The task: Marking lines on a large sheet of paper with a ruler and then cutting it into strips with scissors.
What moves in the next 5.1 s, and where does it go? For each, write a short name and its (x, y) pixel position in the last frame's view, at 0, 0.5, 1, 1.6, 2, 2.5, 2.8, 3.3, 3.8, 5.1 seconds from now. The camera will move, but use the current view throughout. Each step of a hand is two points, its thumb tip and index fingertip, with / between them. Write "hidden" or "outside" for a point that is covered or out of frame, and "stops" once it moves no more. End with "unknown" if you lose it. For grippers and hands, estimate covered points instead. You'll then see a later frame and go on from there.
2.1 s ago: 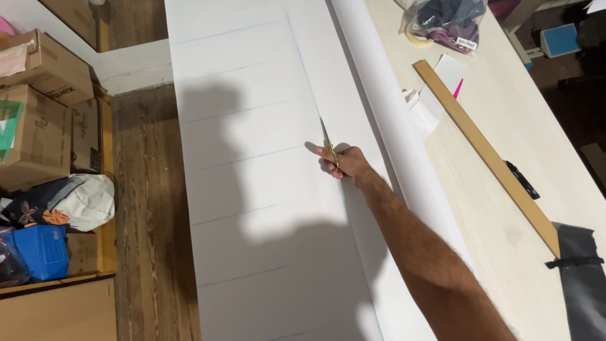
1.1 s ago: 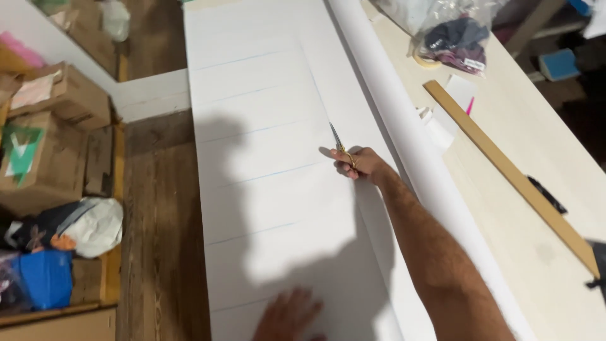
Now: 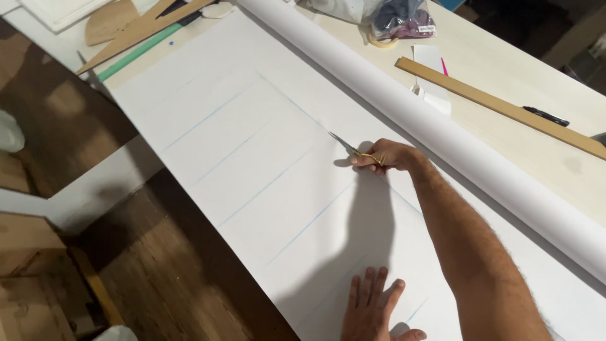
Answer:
gold-handled scissors: (357, 152) (341, 136) (333, 132) (325, 126) (317, 115) (308, 106) (304, 103) (294, 97) (286, 93) (259, 69)
left hand: (423, 334)/(400, 281) (388, 285)/(391, 274) (354, 281)/(361, 277) (221, 158)/(245, 128) (220, 151)/(243, 122) (218, 149)/(241, 121) (216, 145)/(240, 119) (215, 143)/(238, 116) (213, 145)/(237, 122) (206, 130)/(228, 111)
right hand: (350, 163)/(363, 170) (336, 150)/(350, 156) (328, 145)/(339, 150) (318, 139)/(328, 145) (309, 128)/(321, 134) (301, 119)/(311, 125) (296, 117)/(306, 122) (288, 110)/(296, 115) (279, 102)/(289, 108) (252, 80)/(263, 86)

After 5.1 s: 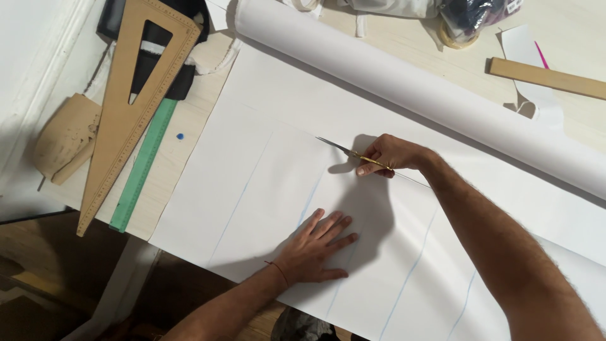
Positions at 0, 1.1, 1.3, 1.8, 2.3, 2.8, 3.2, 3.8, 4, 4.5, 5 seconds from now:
gold-handled scissors: (354, 154) (315, 139) (306, 134) (287, 128) (271, 120) (248, 110) (228, 102) (319, 175) (349, 268) outside (167, 326)
left hand: (349, 274)/(357, 236) (340, 275)/(347, 236) (338, 275)/(345, 237) (336, 275)/(344, 236) (338, 275)/(347, 233) (335, 276)/(344, 233) (333, 276)/(343, 233) (329, 284)/(335, 239) (326, 291)/(340, 246) (198, 250)/(197, 221) (182, 233)/(185, 203)
right hand: (357, 177)/(369, 176) (317, 160)/(330, 160) (310, 157)/(323, 157) (290, 149)/(310, 146) (272, 141)/(295, 138) (251, 129)/(277, 122) (230, 121)/(254, 115) (304, 202)/(317, 198) (327, 291)/(341, 266) outside (152, 328)/(149, 340)

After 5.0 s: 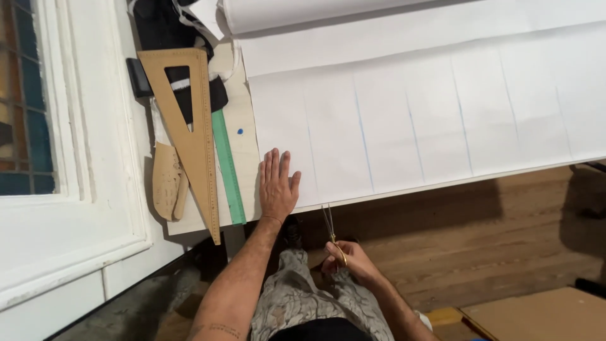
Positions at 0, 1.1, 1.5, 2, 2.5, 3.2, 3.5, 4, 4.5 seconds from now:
gold-handled scissors: (334, 240) (326, 221) (325, 224) (322, 224) (321, 223) (320, 218) (320, 213) (318, 203) (314, 191)
left hand: (299, 172)/(288, 151) (297, 169)/(283, 149) (299, 169)/(283, 149) (311, 207)/(314, 193) (303, 209)/(313, 197) stops
right hand: (327, 244)/(328, 259) (316, 232)/(319, 236) (315, 235)/(319, 238) (309, 235)/(316, 239) (309, 233)/(316, 239) (309, 229)/(316, 235) (308, 225)/(316, 231) (306, 214)/(313, 220) (301, 201)/(309, 209)

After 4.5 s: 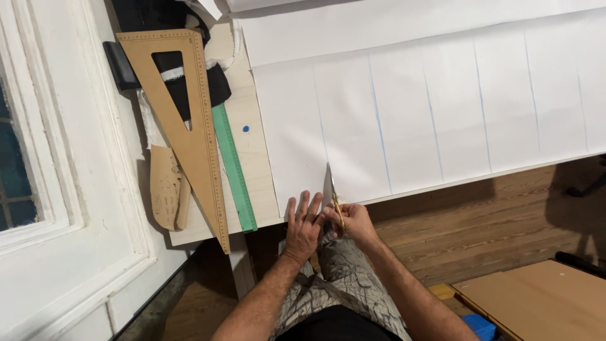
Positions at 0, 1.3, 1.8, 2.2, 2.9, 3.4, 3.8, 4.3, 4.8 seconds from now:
gold-handled scissors: (335, 199) (331, 160) (328, 144) (326, 130) (322, 110) (319, 94) (315, 83) (312, 88) (310, 104)
left hand: (326, 218)/(333, 205) (326, 214)/(333, 199) (325, 213)/(332, 198) (327, 213)/(331, 197) (327, 215)/(330, 199) (327, 215)/(330, 200) (326, 213)/(329, 199) (323, 224)/(329, 208) (311, 187)/(293, 160)
right hand: (322, 211)/(329, 218) (317, 169)/(325, 180) (314, 152)/(321, 164) (313, 139)/(320, 151) (307, 118)/(314, 131) (306, 102)/(314, 115) (303, 91)/(310, 105) (300, 94)/(309, 110) (298, 110)/(308, 125)

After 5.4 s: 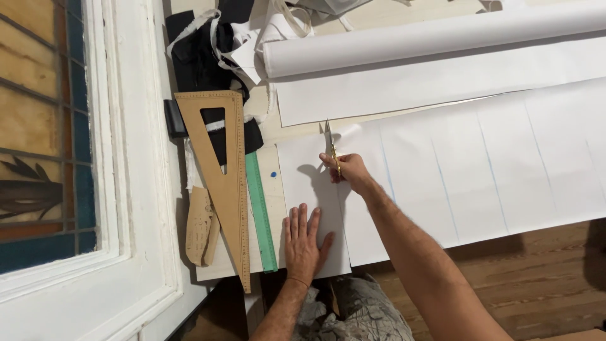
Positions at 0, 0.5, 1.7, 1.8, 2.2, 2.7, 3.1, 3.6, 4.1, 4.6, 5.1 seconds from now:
gold-handled scissors: (333, 152) (357, 185) (350, 171) (341, 156) (389, 217) (446, 299) (418, 292) (411, 278) (409, 267) stops
short white paper strip: (312, 201) (309, 203) (277, 195) (277, 194) (285, 188) (291, 196) stops
left hand: (335, 235)/(318, 208) (326, 237)/(311, 212) (276, 206)/(274, 205) (276, 203)/(275, 203) (312, 207)/(296, 192) (368, 228)/(362, 202) (367, 226)/(352, 203) (365, 224)/(349, 202) (363, 221)/(349, 200) (364, 221)/(349, 198) (394, 222)/(373, 204)
right hand: (320, 155)/(329, 169) (345, 198)/(346, 194) (348, 167)/(343, 188) (333, 160)/(335, 173) (384, 240)/(389, 220) (432, 315)/(432, 309) (413, 306)/(407, 305) (404, 290)/(402, 292) (401, 281)/(401, 281) stops

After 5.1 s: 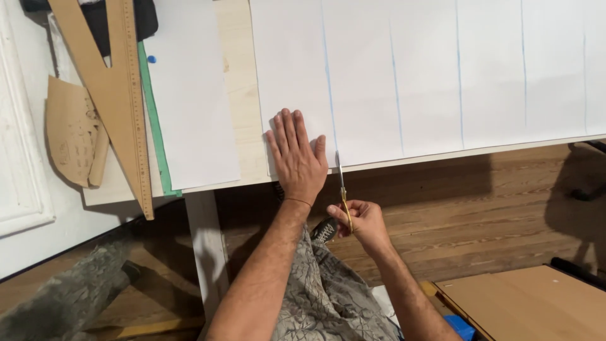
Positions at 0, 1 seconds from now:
left hand: (325, 135)/(298, 109) (336, 168)/(335, 156)

